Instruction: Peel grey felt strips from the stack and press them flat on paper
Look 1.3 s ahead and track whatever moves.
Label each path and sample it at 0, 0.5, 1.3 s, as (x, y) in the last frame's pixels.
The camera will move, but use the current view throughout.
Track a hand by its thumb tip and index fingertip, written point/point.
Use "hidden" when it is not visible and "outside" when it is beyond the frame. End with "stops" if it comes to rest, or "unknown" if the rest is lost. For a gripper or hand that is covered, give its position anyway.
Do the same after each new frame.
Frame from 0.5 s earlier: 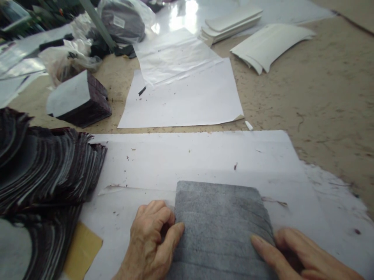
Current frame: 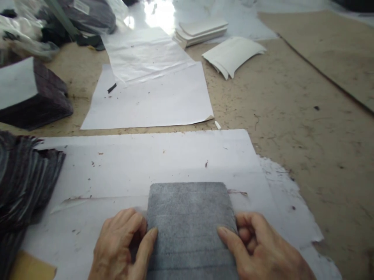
stack of grey felt strips: (190, 232) (191, 233) (193, 244)
left hand: (151, 227)/(140, 245) (185, 275)/(168, 215) (157, 228)/(153, 211)
right hand: (223, 224)/(238, 227) (203, 257)/(208, 211) (221, 216)/(221, 207)

